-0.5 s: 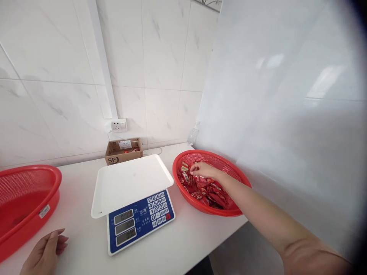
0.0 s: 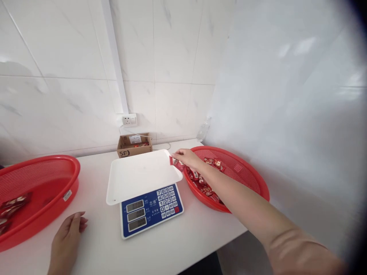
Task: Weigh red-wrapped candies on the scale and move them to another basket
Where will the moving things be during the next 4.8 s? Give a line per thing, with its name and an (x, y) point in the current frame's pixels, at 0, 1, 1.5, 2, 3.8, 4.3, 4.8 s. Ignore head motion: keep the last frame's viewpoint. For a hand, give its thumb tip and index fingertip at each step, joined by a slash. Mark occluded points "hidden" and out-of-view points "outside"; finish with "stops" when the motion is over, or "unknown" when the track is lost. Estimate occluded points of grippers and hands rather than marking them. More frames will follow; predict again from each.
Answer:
red candy packets with white labels: (177, 163) (147, 173) stops
red candy packet with white stripe: hidden hidden hidden (190, 155) (152, 170) stops
small red and white candy packet: hidden hidden hidden hidden (178, 158) (146, 161) (146, 161)
right hand: (171, 155)/(173, 158) (202, 173)/(201, 170) (221, 182)/(212, 174) (191, 158)/(188, 150) (176, 157)/(173, 156) (187, 154)/(185, 155) (193, 168)/(194, 161)

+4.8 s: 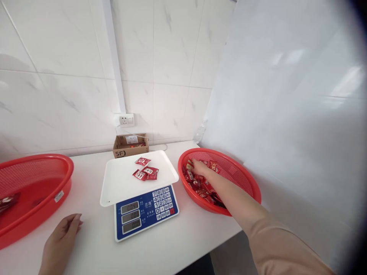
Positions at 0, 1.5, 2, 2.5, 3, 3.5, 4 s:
dark red candy packet: hidden hidden hidden hidden (151, 168) (160, 168) (172, 167)

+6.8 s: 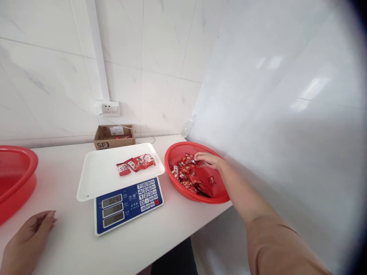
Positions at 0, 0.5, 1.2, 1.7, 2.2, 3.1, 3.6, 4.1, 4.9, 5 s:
red plastic basket: (11, 180) (11, 180) (11, 180) (11, 180) (11, 180) (11, 180) (11, 180) (11, 180) outside outside
small orange-red candy: hidden (196, 164) (168, 154) (142, 160) (132, 171) hidden hidden hidden hidden hidden
dark red candy packet with lettering: hidden hidden hidden hidden (150, 168) (135, 168) (134, 171) stops
right hand: (195, 160)/(193, 161) (194, 171)/(195, 169) (167, 158)/(165, 155) (137, 159)/(141, 158) (140, 167)/(136, 162) (133, 161)/(130, 153) (137, 170)/(132, 166) (141, 170)/(136, 165) (166, 205)/(166, 214) (166, 206)/(166, 214)

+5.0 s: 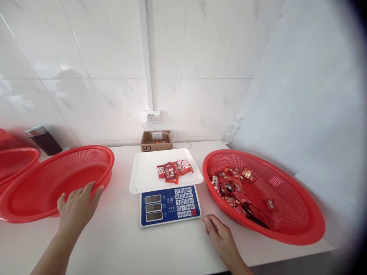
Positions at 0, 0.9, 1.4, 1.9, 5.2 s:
red plastic basket: (58, 183) (74, 184) stops
red candy packets with white labels: (162, 171) (167, 170) (123, 154) (69, 207) (69, 207)
left hand: (100, 188)/(94, 184) (174, 177)/(172, 161) (131, 156)/(127, 149) (152, 158)/(149, 154) (121, 206)/(120, 204)
right hand: (205, 219)/(205, 228) (206, 221)/(204, 229) (205, 220)/(203, 228) (203, 220)/(202, 227) (178, 173)/(170, 152)

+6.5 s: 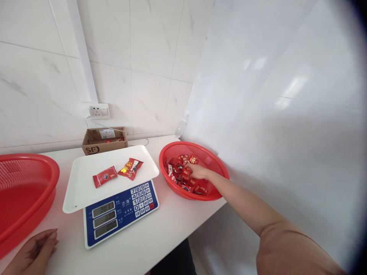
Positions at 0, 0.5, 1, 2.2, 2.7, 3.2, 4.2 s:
orange-red candy with lettering: hidden (186, 175) (174, 154) (111, 184) stops
small dark red candy packet: hidden hidden hidden hidden hidden (174, 158) (119, 167)
right hand: (190, 178)/(184, 168) (187, 181)/(184, 177) (173, 160)/(172, 158) (175, 178)/(172, 163) (186, 166)/(182, 163) (169, 151)/(169, 152) (126, 163)/(123, 162)

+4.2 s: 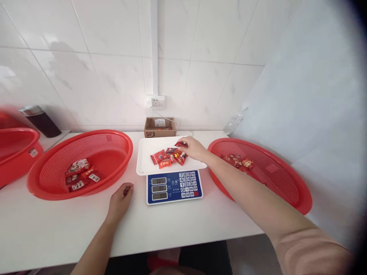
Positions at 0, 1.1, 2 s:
small dark red candy packet: (181, 144) (177, 163) (177, 163)
left hand: (133, 188)/(133, 187) (134, 188)/(133, 188) (165, 163)/(165, 165)
right hand: (179, 148)/(176, 147) (207, 193)/(205, 193) (208, 192)/(205, 191)

